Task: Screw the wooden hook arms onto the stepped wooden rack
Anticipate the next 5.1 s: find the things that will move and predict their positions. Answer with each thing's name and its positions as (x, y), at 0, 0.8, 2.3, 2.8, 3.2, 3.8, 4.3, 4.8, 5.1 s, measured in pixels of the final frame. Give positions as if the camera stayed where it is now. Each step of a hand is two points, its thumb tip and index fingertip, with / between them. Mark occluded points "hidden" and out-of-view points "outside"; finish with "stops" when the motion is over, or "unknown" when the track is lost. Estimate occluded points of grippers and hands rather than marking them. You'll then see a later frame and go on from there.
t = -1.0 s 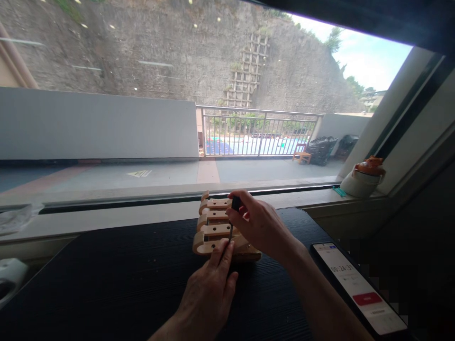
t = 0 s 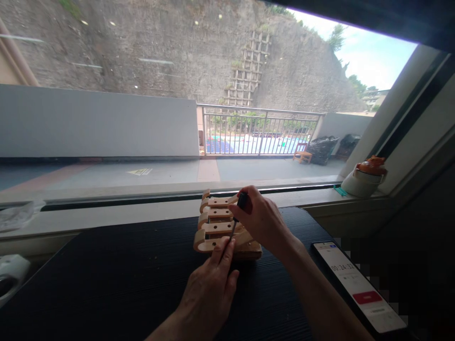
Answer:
black-handled screwdriver: (238, 212) (233, 215) (232, 217) (234, 217) (233, 216) (233, 216) (230, 218) (233, 217) (238, 218)
right hand: (233, 205)/(238, 197) (231, 210)/(225, 197) (232, 209)/(222, 196) (231, 208)/(223, 198) (230, 207)/(225, 197) (231, 207)/(225, 196) (227, 213)/(217, 200) (231, 214)/(222, 199) (238, 216)/(236, 209)

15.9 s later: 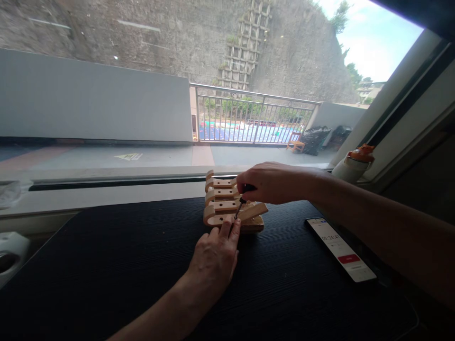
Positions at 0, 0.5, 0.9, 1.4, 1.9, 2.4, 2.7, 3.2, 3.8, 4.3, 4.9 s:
right hand: (246, 196)/(247, 196) (247, 193)/(245, 188) (243, 190)/(246, 190) (247, 186)/(244, 187) (247, 187)/(240, 189) (244, 187)/(241, 186) (244, 189)/(241, 191) (247, 191)/(239, 191) (246, 188)/(241, 191) (244, 192)/(239, 186) (242, 190)/(242, 190)

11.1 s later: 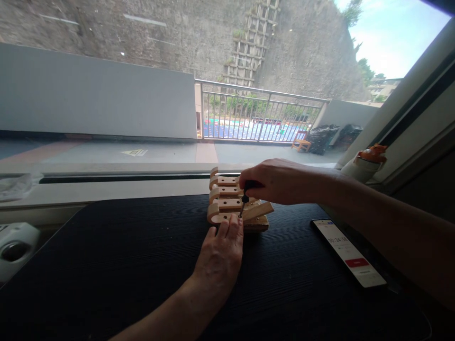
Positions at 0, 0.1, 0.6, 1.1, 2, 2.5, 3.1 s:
right hand: (249, 192)/(245, 192) (248, 192)/(247, 192) (249, 193)/(244, 190) (250, 191)/(250, 188) (248, 193)/(250, 194) (246, 195)/(248, 188) (245, 188)/(255, 190)

